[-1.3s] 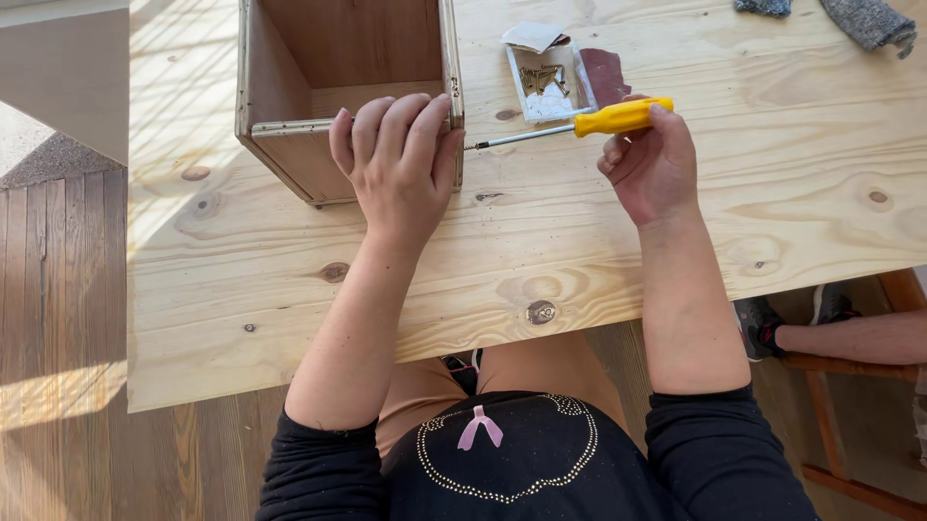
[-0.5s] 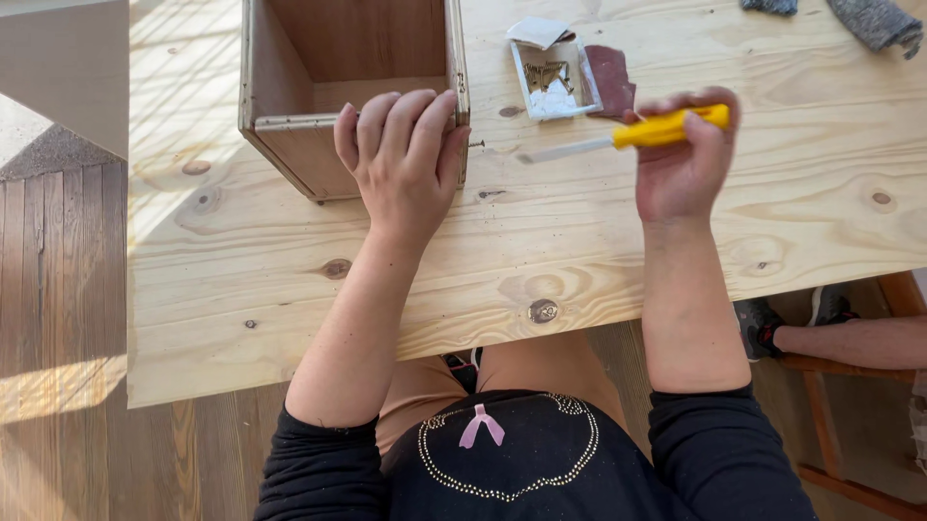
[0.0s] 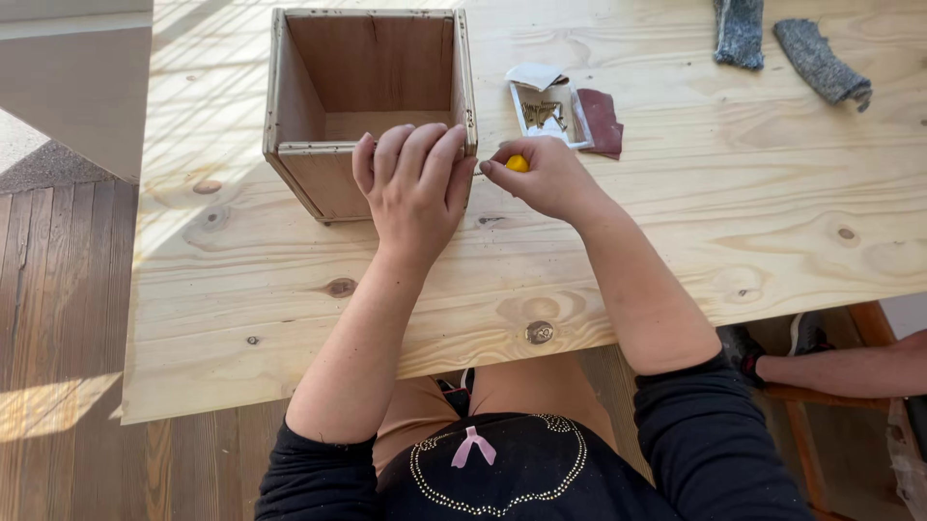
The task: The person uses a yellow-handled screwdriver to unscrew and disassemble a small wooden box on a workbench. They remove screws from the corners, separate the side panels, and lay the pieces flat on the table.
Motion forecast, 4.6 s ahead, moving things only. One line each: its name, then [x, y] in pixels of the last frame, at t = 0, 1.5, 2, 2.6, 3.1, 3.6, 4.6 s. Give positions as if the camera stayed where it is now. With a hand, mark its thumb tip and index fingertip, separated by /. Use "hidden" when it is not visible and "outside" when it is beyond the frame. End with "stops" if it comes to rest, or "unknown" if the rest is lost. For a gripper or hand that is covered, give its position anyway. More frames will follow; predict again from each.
yellow-handled screwdriver: [516, 164] [513, 177] [516, 177] [515, 180] [581, 121] [663, 148] [566, 192]
small brass screw: [479, 172] [480, 177] [481, 176] [483, 177] [559, 114] hidden hidden
left hand: [474, 157]/[460, 129] [472, 158]/[474, 126] [472, 157]/[475, 134] stops
right hand: [487, 167]/[489, 167] [488, 179]/[490, 176] [486, 184]/[495, 168] [494, 184]/[495, 174] [570, 117]/[570, 119] [645, 102]/[668, 94] [621, 159]/[607, 174]

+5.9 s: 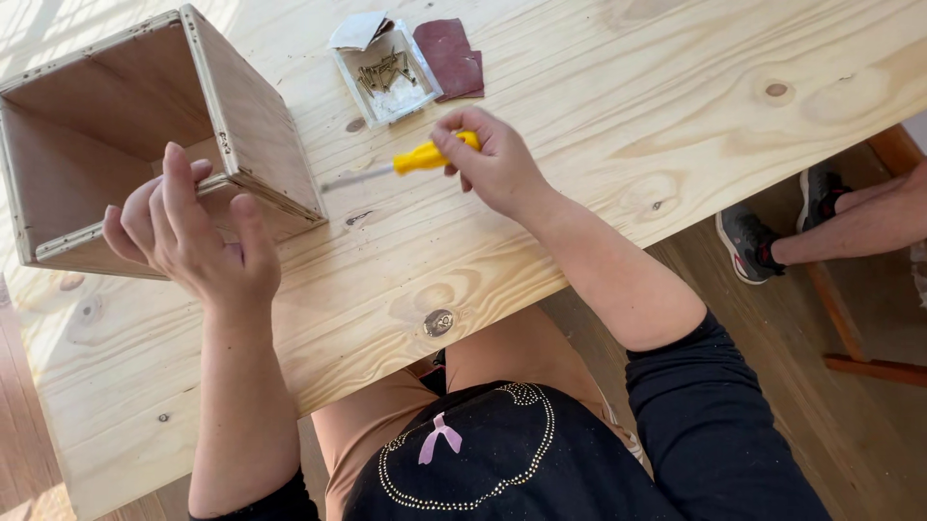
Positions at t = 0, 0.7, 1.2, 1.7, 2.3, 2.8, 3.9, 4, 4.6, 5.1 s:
yellow-handled screwdriver: [407, 162] [435, 110] [436, 111] [431, 113] [430, 114] [431, 116] [438, 111] [444, 103] [447, 98] [448, 74]
small wooden box: [159, 145] [169, 148] [149, 150] [138, 187] [119, 240] [162, 214] [85, 216] [85, 216] [127, 187] [81, 220]
wooden side panel: [101, 258] [106, 260] [57, 250] hidden hidden hidden hidden hidden [8, 168] outside
left hand: [226, 205]/[171, 152] [284, 173]/[162, 124] [217, 203]/[117, 144] [181, 299]/[123, 198] [1, 340]/[94, 197] [182, 250]/[167, 234] [185, 210]/[82, 166] outside [197, 270]/[139, 237] [2, 272]/[24, 256]
right hand: [432, 139]/[434, 146] [479, 95]/[477, 99] [482, 92]/[477, 97] [478, 96]/[477, 103] [478, 90]/[479, 99] [480, 91]/[481, 100] [485, 85]/[480, 90] [492, 83]/[487, 87] [496, 73]/[492, 79] [480, 119]/[469, 104]

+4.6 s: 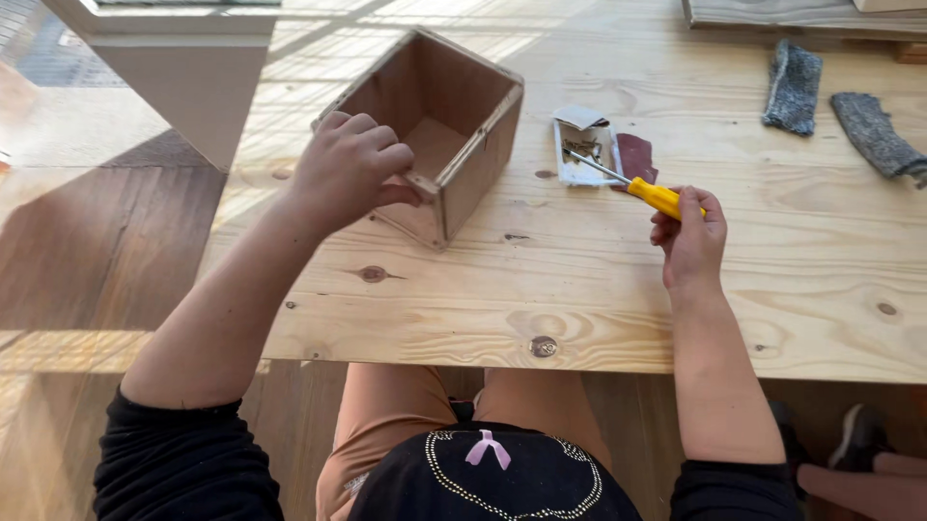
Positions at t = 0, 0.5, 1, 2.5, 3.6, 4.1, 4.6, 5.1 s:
yellow-handled screwdriver: [639, 188] [657, 173] [607, 213] [574, 140] [592, 138] stops
small wooden box: [423, 133] [420, 138] [413, 117] [400, 110] stops
wooden side panel: [380, 87] [397, 85] [455, 87] [436, 75] stops
left hand: [422, 208]/[404, 167] [366, 142]/[372, 140] [440, 179]/[407, 186] [447, 159]/[417, 170] [442, 162]/[408, 183] stops
right hand: [689, 189]/[681, 191] [665, 212]/[660, 199] [652, 246]/[651, 224] [634, 146]/[609, 137] [670, 134]/[626, 135] [645, 134]/[650, 122] [664, 135]/[629, 148] [646, 134]/[645, 133]

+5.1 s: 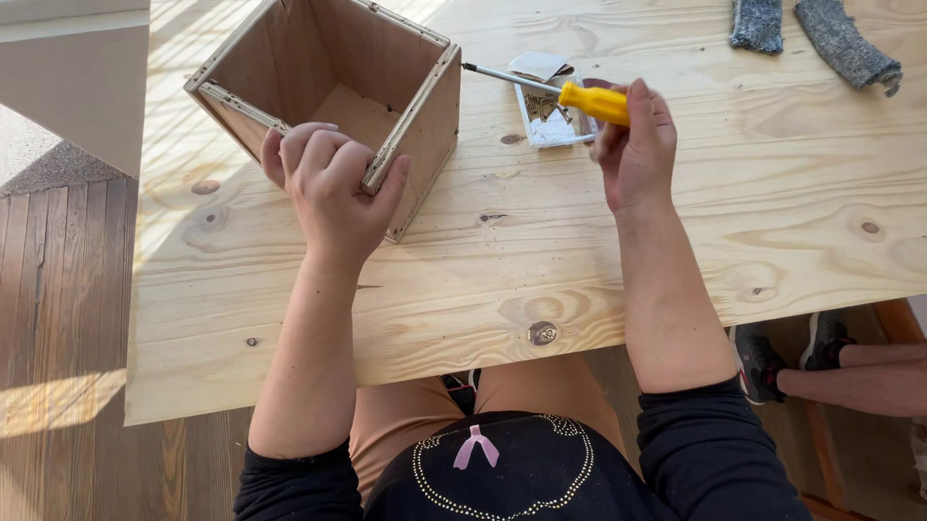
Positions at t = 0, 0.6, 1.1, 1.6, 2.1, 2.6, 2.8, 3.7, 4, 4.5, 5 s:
yellow-handled screwdriver: [569, 94] [572, 88] [573, 95] [573, 95] [574, 104] [580, 92] [578, 98] [582, 95] [587, 96] [498, 69] [565, 104]
small wooden box: [333, 104] [333, 105] [334, 106] [333, 105] [333, 106] [332, 108] [332, 108] [329, 106] [330, 108] [315, 104] [309, 104]
wooden side panel: [377, 52] [375, 54] [378, 55] [378, 56] [378, 56] [377, 61] [378, 61] [374, 58] [374, 60] [355, 57] [350, 59]
small brass screw: [463, 65] [464, 66] [466, 67] [466, 66] [468, 66] [468, 69] [469, 68] [468, 69] [468, 72] [462, 68] [522, 98]
right hand: [630, 85]/[627, 82] [630, 84]/[636, 67] [640, 88]/[617, 92] [663, 82]/[618, 106] [646, 102]/[606, 98] [627, 104]/[633, 84] [661, 82]/[615, 102] [670, 82]/[616, 98] [658, 89]/[631, 88] [462, 74]/[472, 79] [537, 99]/[548, 99]

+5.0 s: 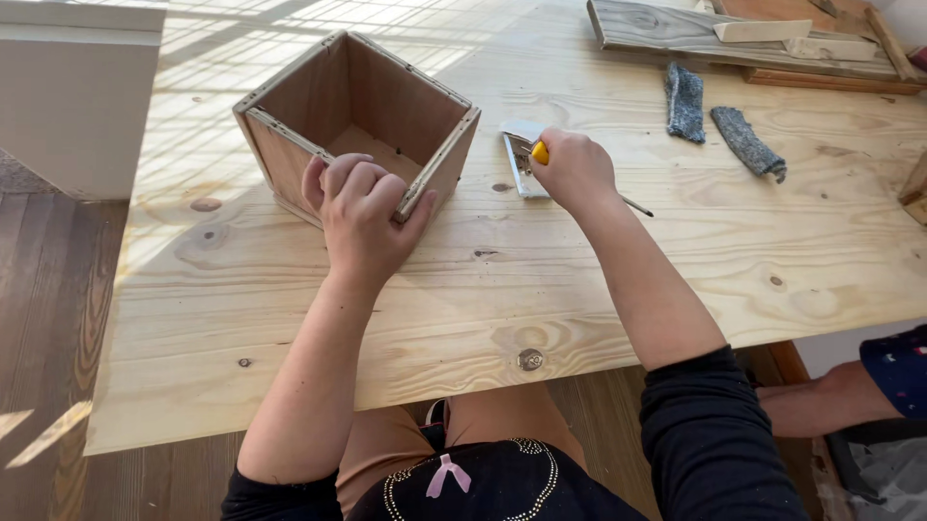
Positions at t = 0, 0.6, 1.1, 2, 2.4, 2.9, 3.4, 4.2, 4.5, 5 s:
yellow-handled screwdriver: [558, 162] [581, 175] [541, 194] [531, 211] [530, 208] [528, 212] [535, 205] [535, 203] [535, 202] [557, 206]
small wooden box: [359, 136] [370, 135] [382, 130] [376, 135] [369, 140] stops
small brass screw: hidden hidden [484, 180] [475, 177] [470, 179] stops
right hand: [535, 155]/[543, 157] [640, 163]/[625, 165] [584, 178]/[567, 189] [566, 209]/[559, 206] [549, 229]/[556, 208] [579, 214]/[551, 213] [567, 222]/[572, 202] [573, 221]/[582, 198] [568, 221]/[579, 203] [595, 209]/[592, 199]

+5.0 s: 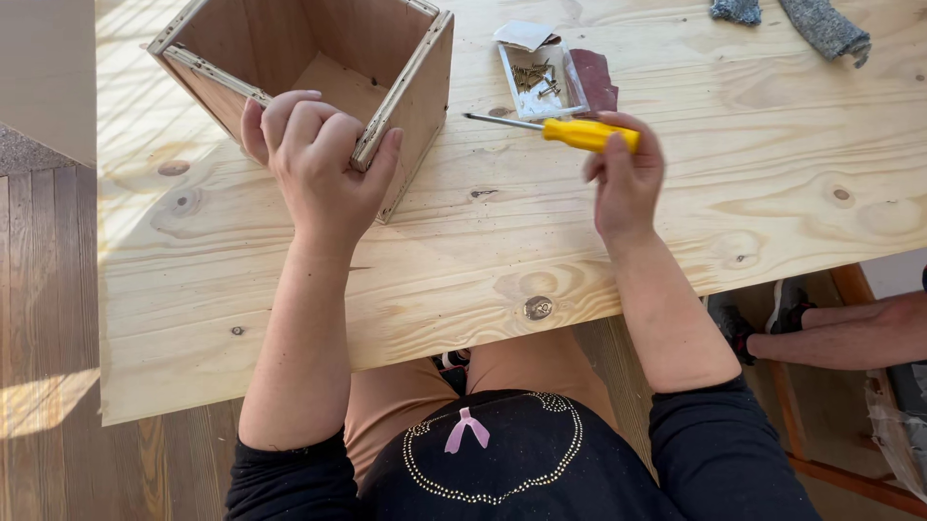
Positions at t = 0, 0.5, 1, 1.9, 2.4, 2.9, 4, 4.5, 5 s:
yellow-handled screwdriver: [553, 130] [470, 116] [455, 111] [463, 121] [468, 125] [527, 97] [546, 172] [531, 210] [529, 187]
small wooden box: [309, 80] [297, 79] [283, 86] [293, 88] [297, 81] [297, 80] [303, 89] [308, 101] [312, 108]
wooden side panel: [362, 33] [379, 34] [388, 34] [423, 33] stops
left hand: [392, 129]/[353, 160] [390, 131]/[351, 153] [378, 128]/[344, 164] [388, 134]/[352, 154] [388, 136]/[349, 158] [388, 136]/[352, 158] [359, 168]/[343, 152] [404, 191]/[384, 112] [416, 180]/[405, 113]
right hand: [600, 130]/[596, 117] [453, 122]/[461, 109] [453, 117]/[460, 124] [450, 125]/[462, 122] [455, 132]/[470, 122] [504, 110]/[515, 105] [557, 153]/[582, 138] [586, 208]/[581, 205] [590, 182]/[583, 186]

